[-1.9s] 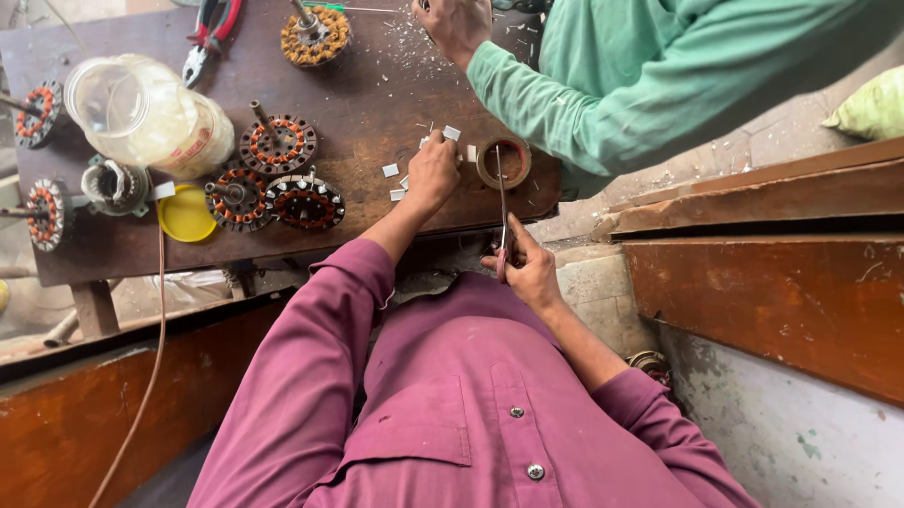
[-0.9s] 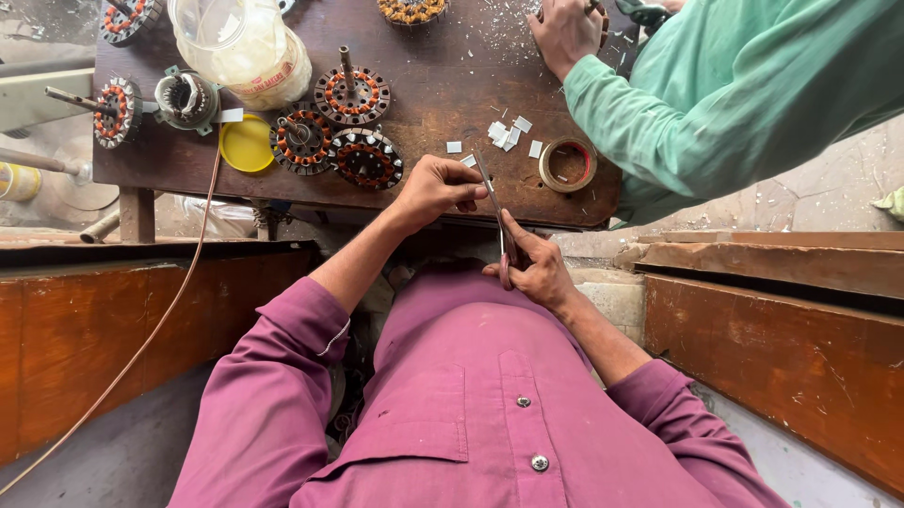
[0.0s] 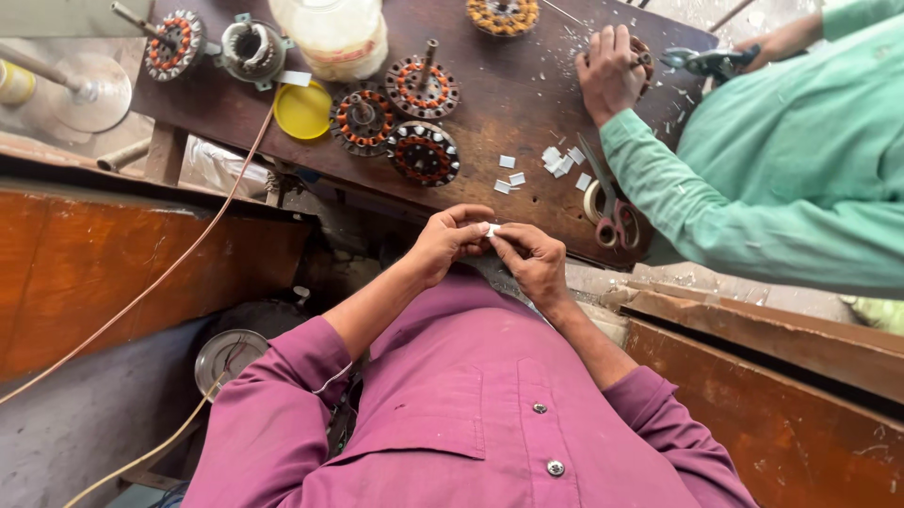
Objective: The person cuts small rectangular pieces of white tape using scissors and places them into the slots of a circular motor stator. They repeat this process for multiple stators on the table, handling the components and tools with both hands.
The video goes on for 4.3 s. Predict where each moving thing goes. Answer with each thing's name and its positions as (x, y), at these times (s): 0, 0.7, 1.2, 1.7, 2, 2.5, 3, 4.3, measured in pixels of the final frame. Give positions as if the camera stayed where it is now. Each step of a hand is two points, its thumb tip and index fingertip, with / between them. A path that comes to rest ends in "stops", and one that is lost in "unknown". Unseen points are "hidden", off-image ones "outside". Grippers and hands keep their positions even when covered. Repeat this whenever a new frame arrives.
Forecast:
copper-wound stator with white inserts: (422, 152) (454, 154) (453, 152) (449, 150) (457, 154) stops
small white tape piece: (492, 230) (468, 167) (463, 138) hidden hidden hidden hidden hidden
left hand: (484, 226)/(490, 215) (439, 141)/(437, 125) (451, 121)/(463, 121) (447, 130)/(461, 126) (452, 135)/(449, 128) (442, 142)/(440, 132) (450, 126)/(459, 120) (449, 128)/(459, 119)
right hand: (496, 241)/(497, 229) (470, 177)/(475, 170) (464, 147)/(467, 144) (454, 138)/(458, 130) (488, 145)/(493, 138) (511, 180)/(516, 169) (470, 153)/(473, 147) (471, 136)/(474, 125)

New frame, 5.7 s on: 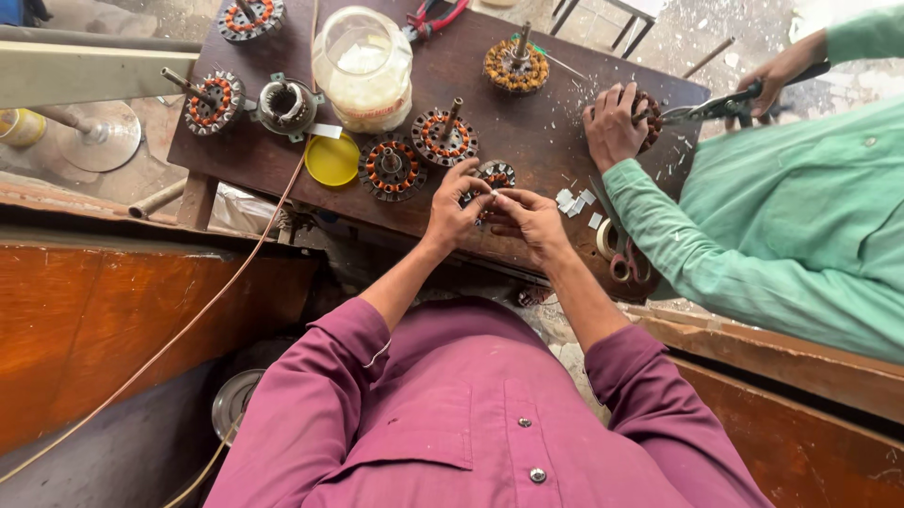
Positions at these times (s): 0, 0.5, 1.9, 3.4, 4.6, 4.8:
copper-wound stator with white inserts: (487, 189) (480, 193) (491, 208) (446, 60) stops
dark copper-wound stator: (391, 168) (391, 168) (391, 168) (391, 168) (397, 162) (431, 200)
small white tape piece: (493, 195) (477, 182) hidden hidden hidden hidden
small white tape piece: hidden hidden hidden (513, 230) (558, 237) (550, 240)
left hand: (490, 198)/(487, 191) (469, 186)/(473, 167) (493, 179)/(487, 184) (484, 106)/(459, 72) (393, 148)/(381, 142) (409, 162)/(418, 175)
right hand: (503, 198)/(495, 193) (484, 188)/(484, 187) (502, 239)/(502, 214) (584, 322)/(582, 318) (561, 234)/(559, 225) (557, 235)/(550, 234)

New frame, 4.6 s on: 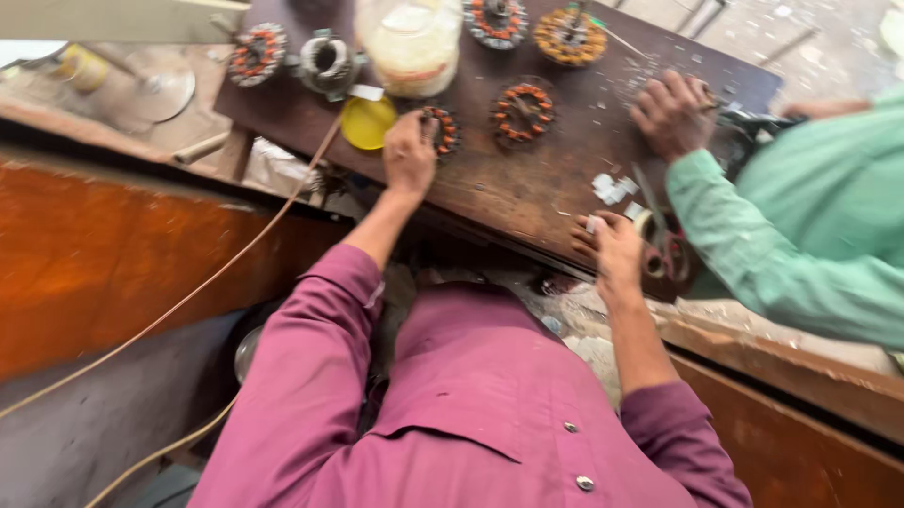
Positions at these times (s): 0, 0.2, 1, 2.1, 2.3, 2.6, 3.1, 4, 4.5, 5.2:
scissors with pink handles: (660, 229) (660, 229) (660, 229) (660, 229) (660, 229) (660, 229) (654, 227) (645, 224) (591, 282) (607, 268)
dark copper-wound stator: (436, 131) (468, 174) (542, 194) (556, 194) (552, 194) (553, 194) (526, 161) stops
small white tape piece: (593, 224) (585, 226) (557, 179) hidden hidden hidden hidden hidden hidden hidden
small white tape piece: hidden hidden hidden hidden hidden hidden hidden (554, 220) (576, 226) (587, 232)
left hand: (434, 116)/(423, 110) (448, 133)/(456, 147) (533, 175)/(546, 163) (543, 177)/(537, 169) (544, 176)/(538, 169) (536, 173)/(539, 164) (509, 145)/(500, 119) (552, 218)/(559, 212) (568, 224)/(574, 218) (580, 232)/(584, 227)
right hand: (597, 221)/(597, 212) (593, 222)/(586, 220) (558, 185)/(559, 185) (626, 179)/(630, 174) (606, 183)/(609, 170) (597, 179)/(603, 171) (596, 183)/(596, 173) (633, 256)/(657, 224) (554, 310)/(583, 255) (557, 302)/(598, 252)

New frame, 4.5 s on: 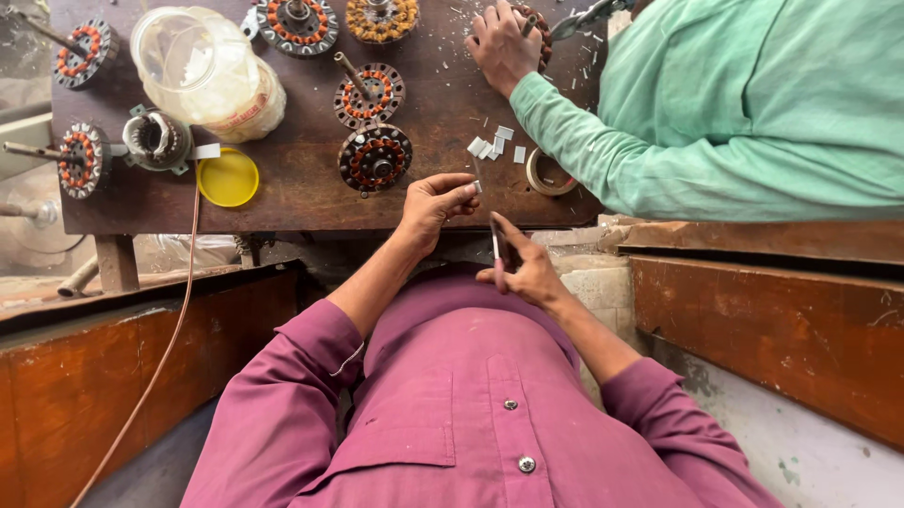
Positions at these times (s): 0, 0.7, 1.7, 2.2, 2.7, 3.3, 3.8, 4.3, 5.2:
scissors with pink handles: (496, 243) (509, 223) (540, 236) (505, 222) (489, 213) (513, 211) (489, 217) stops
small white tape piece: hidden hidden (474, 145) (460, 163) (473, 175) hidden hidden hidden hidden
left hand: (468, 188)/(472, 179) (480, 191)/(483, 184) (474, 150)/(477, 136) (464, 165)/(465, 153) (467, 177)/(470, 165) (453, 171)/(456, 159) (462, 182)/(465, 169) stops
right hand: (487, 277)/(493, 212) (488, 269)/(504, 204) (519, 269)/(533, 226) (498, 257)/(506, 208) (488, 253)/(493, 196) (499, 243)/(513, 198) (475, 266)/(491, 204) (470, 268)/(483, 202) (480, 256)/(485, 201)

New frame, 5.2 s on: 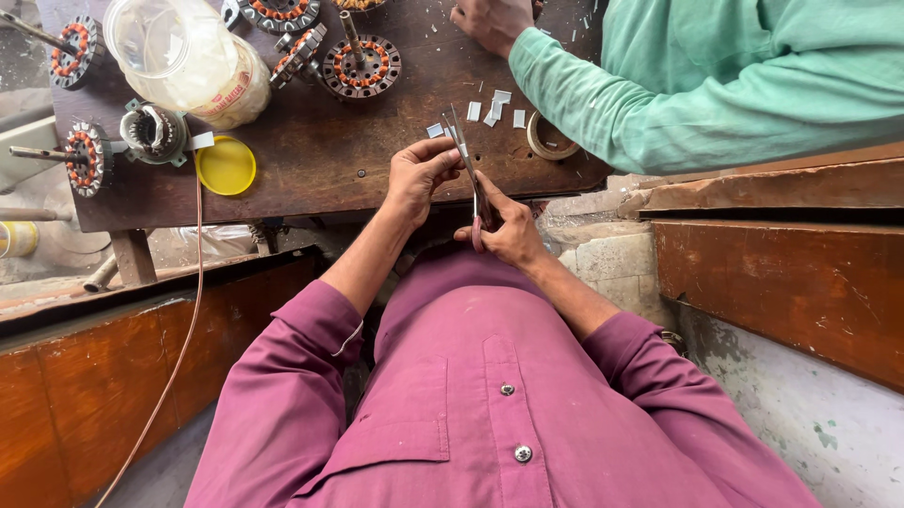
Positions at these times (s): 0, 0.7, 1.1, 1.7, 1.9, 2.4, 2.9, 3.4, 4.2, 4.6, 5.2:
scissors with pink handles: (473, 183) (521, 185) (518, 198) (476, 180) (480, 181) (476, 173) (478, 134) stops
dark copper-wound stator: (297, 55) (297, 55) (297, 55) (297, 55) (297, 55) (297, 55) (297, 55) (297, 55) (373, 112) (388, 146) (381, 146)
small white tape piece: (473, 111) (473, 111) (478, 124) (459, 146) (454, 142) (457, 142) (460, 144) (491, 156) (424, 131) (402, 128) hidden
left hand: (455, 153)/(458, 142) (464, 111)/(482, 93) (480, 127)/(485, 103) (462, 149)/(465, 136) (459, 145)/(459, 132) (459, 145)/(461, 136) (459, 148)/(463, 137) (339, 105)/(279, 60) (374, 108)/(360, 94) (388, 135)/(378, 115) (378, 135)/(383, 115)
right hand: (477, 225)/(479, 167) (513, 221)/(528, 174) (513, 235)/(525, 188) (467, 233)/(483, 164) (468, 235)/(485, 166) (477, 220)/(486, 159) (473, 146)/(466, 139) (500, 150)/(495, 143) (429, 131)/(427, 114) (414, 132)/(413, 121) (383, 125)/(384, 120)

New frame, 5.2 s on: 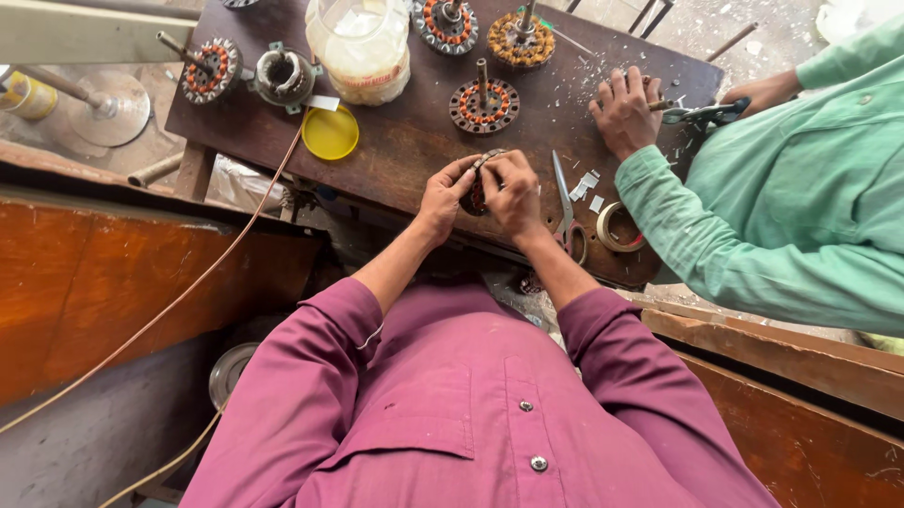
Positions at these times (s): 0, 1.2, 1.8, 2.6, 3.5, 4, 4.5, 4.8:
small white tape piece: hidden hidden hidden (533, 193) (491, 160) hidden hidden hidden
left hand: (472, 172)/(482, 158) (489, 184)/(487, 176) (478, 173)/(484, 157) (481, 172)/(477, 163) (472, 166)/(487, 158) (473, 164)/(485, 156) (476, 171)/(472, 161) (480, 170)/(472, 158)
right hand: (485, 167)/(487, 164) (503, 180)/(498, 174) (489, 167)/(490, 164) (533, 190)/(538, 180) (491, 171)/(491, 171) (481, 170)/(485, 169) (529, 166)/(532, 160) (510, 185)/(512, 169)

